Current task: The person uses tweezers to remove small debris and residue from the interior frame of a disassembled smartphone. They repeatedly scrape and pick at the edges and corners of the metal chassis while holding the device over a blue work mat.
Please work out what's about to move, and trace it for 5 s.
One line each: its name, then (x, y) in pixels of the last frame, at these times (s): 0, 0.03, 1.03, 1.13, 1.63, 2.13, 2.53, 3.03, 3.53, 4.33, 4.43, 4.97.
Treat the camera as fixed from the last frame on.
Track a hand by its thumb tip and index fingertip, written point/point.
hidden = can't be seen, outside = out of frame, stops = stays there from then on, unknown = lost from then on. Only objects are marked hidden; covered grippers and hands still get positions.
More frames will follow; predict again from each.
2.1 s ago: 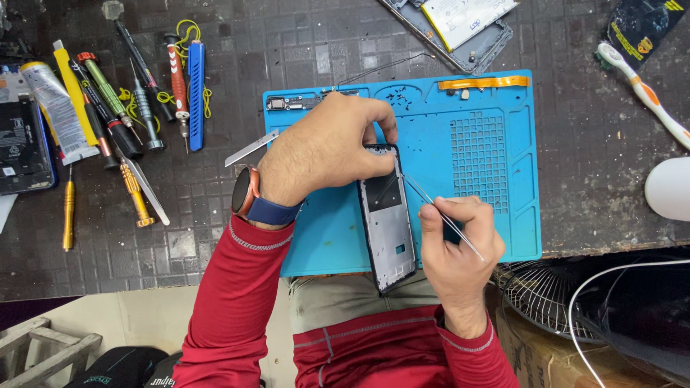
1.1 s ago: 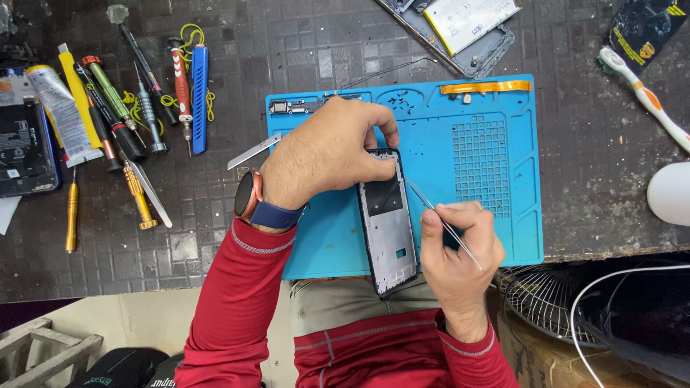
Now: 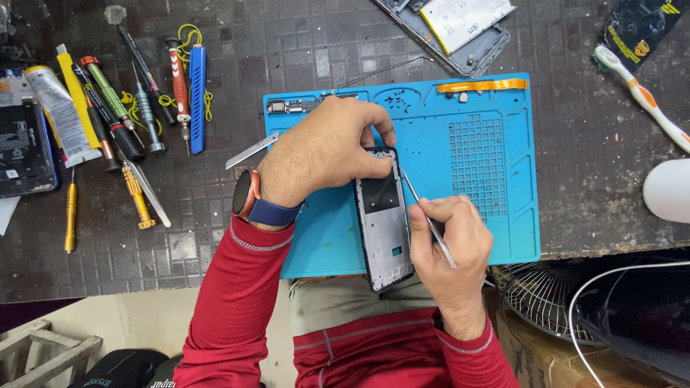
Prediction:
metal tweezers: (428, 220) (429, 221) (427, 216) (424, 217) (417, 212) (419, 219) (416, 222) (418, 223) (419, 225) (440, 229) (456, 227) (511, 294)
left hand: (387, 169)/(384, 142) (387, 169)/(384, 143) (388, 169)/(385, 140) (388, 169)/(385, 140) (389, 166)/(386, 141) (392, 168)/(386, 142) (392, 167)/(387, 141) (392, 162)/(389, 144) (393, 161)/(388, 144) (395, 160)/(390, 144) (392, 163)/(390, 148) (400, 173)/(412, 135)
right hand: (413, 206)/(431, 213) (413, 207)/(432, 215) (412, 205)/(429, 208) (409, 206)/(424, 210) (406, 203)/(418, 210) (408, 204)/(422, 212) (405, 205)/(418, 210) (407, 204)/(419, 211) (406, 206)/(424, 212) (430, 207)/(449, 221) (444, 204)/(464, 217) (510, 256)/(492, 224)

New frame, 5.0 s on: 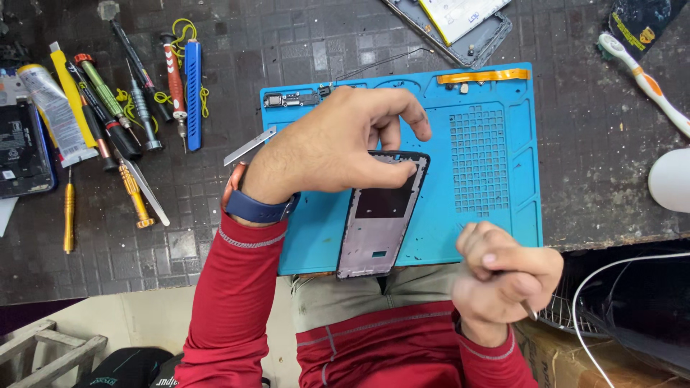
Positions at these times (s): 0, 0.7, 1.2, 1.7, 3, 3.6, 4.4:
black and silver smartphone frame: (382, 218) (388, 216) (394, 215) (399, 205) (411, 184) (449, 161) (480, 126)
metal tweezers: (517, 293) (510, 95) (494, 86) (481, 118) (479, 111) (484, 110) (540, 85)
left hand: (407, 172)/(418, 136) (401, 161)/(410, 134) (404, 141)/(417, 126) (406, 130)/(399, 123) (406, 110)/(403, 100) (399, 102)/(412, 92) (420, 80)/(424, 84)
right hand: (516, 255)/(498, 224) (490, 104)/(508, 116) (470, 69)/(496, 99) (444, 126)/(445, 120) (443, 125)/(447, 117) (459, 135)/(472, 139) (513, 105)/(534, 123)

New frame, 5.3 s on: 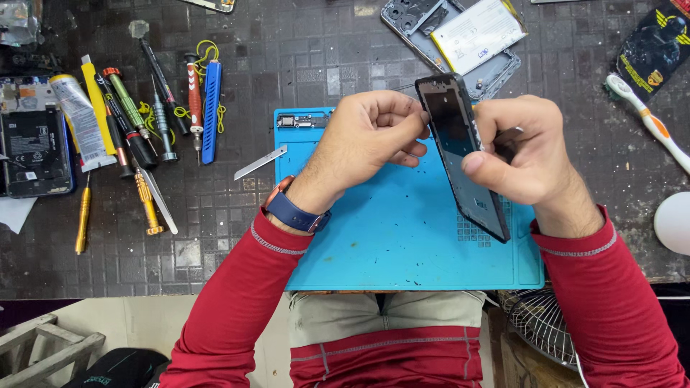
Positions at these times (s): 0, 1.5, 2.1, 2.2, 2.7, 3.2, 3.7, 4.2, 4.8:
black and silver smartphone frame: (461, 158) (448, 144) (464, 140) (465, 156) (466, 230) (416, 120) (412, 119) (410, 166) (405, 164)
metal tweezers: (509, 135) (499, 123) (522, 102) (517, 106) (468, 139) (550, 60) (539, 56) (506, 85) (424, 166)
left hand: (421, 117)/(426, 118) (408, 101)/(416, 105) (370, 67)/(384, 91) (374, 61)/(406, 102) (412, 224)/(429, 210) (423, 181)/(432, 146) (416, 172)/(415, 152) (381, 179)/(387, 155) (375, 180)/(380, 157)
right hand: (466, 161)/(502, 160) (475, 140)/(493, 156) (507, 110)/(478, 121) (509, 121)/(469, 123) (465, 165)/(459, 168) (569, 34)/(553, 32) (551, 34)/(533, 32) (527, 60)/(519, 61) (444, 159)/(444, 151)

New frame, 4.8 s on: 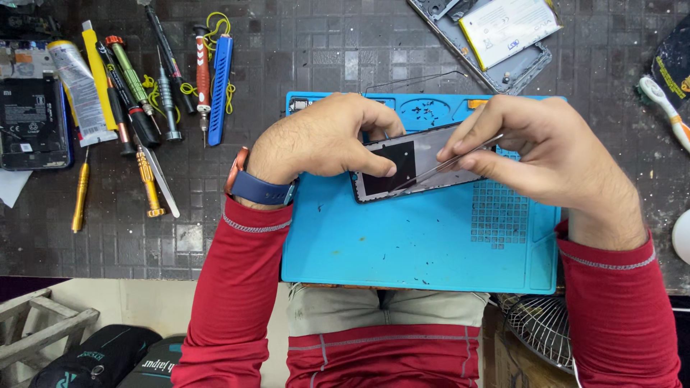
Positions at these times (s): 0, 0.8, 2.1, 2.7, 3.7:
black and silver smartphone frame: (423, 161) (423, 159) (430, 199) stops
metal tweezers: (445, 165) (445, 174) (463, 225) stops
left hand: (391, 176)/(396, 150) (389, 174)/(396, 141) (395, 210)/(409, 171) stops
right hand: (468, 160)/(469, 151) (478, 165)/(477, 170) (466, 224)/(519, 212) (458, 221)/(501, 214) (463, 220)/(506, 217)

